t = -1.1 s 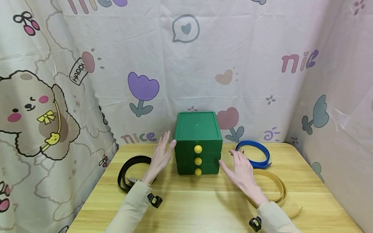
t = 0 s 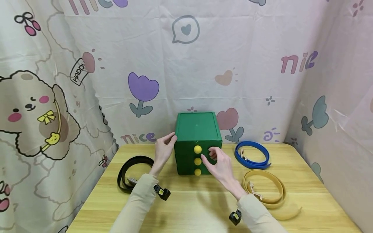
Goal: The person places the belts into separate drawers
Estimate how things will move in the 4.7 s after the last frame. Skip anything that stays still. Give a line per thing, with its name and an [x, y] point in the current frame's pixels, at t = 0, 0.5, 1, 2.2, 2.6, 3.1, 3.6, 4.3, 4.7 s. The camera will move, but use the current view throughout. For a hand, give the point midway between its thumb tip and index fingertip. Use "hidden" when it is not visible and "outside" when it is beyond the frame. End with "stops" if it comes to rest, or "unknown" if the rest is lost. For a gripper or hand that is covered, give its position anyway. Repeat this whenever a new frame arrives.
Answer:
right hand: [202, 156] [197, 153] [194, 153] [194, 153] [193, 154] [194, 156] [194, 159] [194, 162] [194, 163]

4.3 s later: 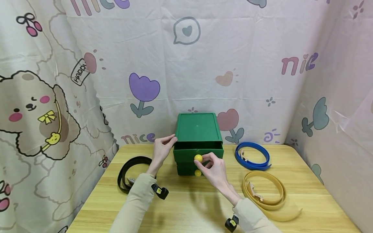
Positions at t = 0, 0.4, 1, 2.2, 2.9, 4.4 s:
green drawer with yellow knob: [198, 153] [198, 155] [198, 156] [199, 160] [199, 162] [199, 165]
right hand: [194, 163] [194, 164] [194, 167] [195, 176] [196, 183] [195, 191]

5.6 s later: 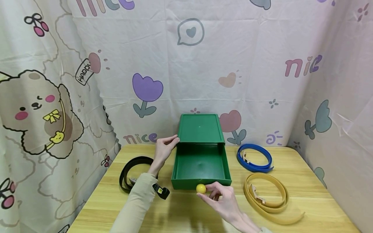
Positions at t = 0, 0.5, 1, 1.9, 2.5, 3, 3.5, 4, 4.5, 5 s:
right hand: [197, 197] [198, 197] [204, 196] [252, 185] [259, 195] [260, 206] [262, 212] [265, 211] [271, 211] [271, 211]

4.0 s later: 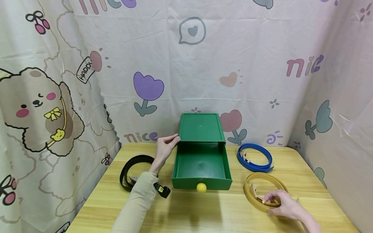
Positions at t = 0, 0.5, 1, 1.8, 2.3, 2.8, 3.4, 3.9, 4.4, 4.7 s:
coiled yellow belt: [266, 192] [265, 191] [265, 191] [265, 191] [265, 191] [265, 190] [267, 186] [266, 182] [263, 176] [262, 172]
right hand: [265, 210] [271, 211] [271, 211] [270, 210] [270, 210] [271, 208] [273, 204] [272, 199] [270, 191] [269, 188]

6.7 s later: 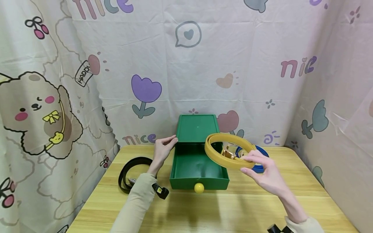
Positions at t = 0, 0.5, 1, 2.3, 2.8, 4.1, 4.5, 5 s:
coiled yellow belt: [231, 151] [219, 152] [210, 155] [201, 161] [200, 160] [199, 160] stops
right hand: [238, 168] [227, 168] [218, 170] [208, 174] [206, 172] [203, 172] [204, 175] [204, 177]

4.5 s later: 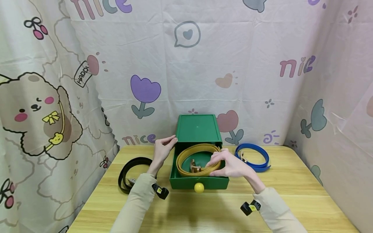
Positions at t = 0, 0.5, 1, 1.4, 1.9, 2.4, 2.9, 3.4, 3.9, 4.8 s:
right hand: [204, 174] [204, 176] [206, 179] [206, 180] [205, 179] [203, 177] [203, 169] [204, 164] [203, 172] [198, 190]

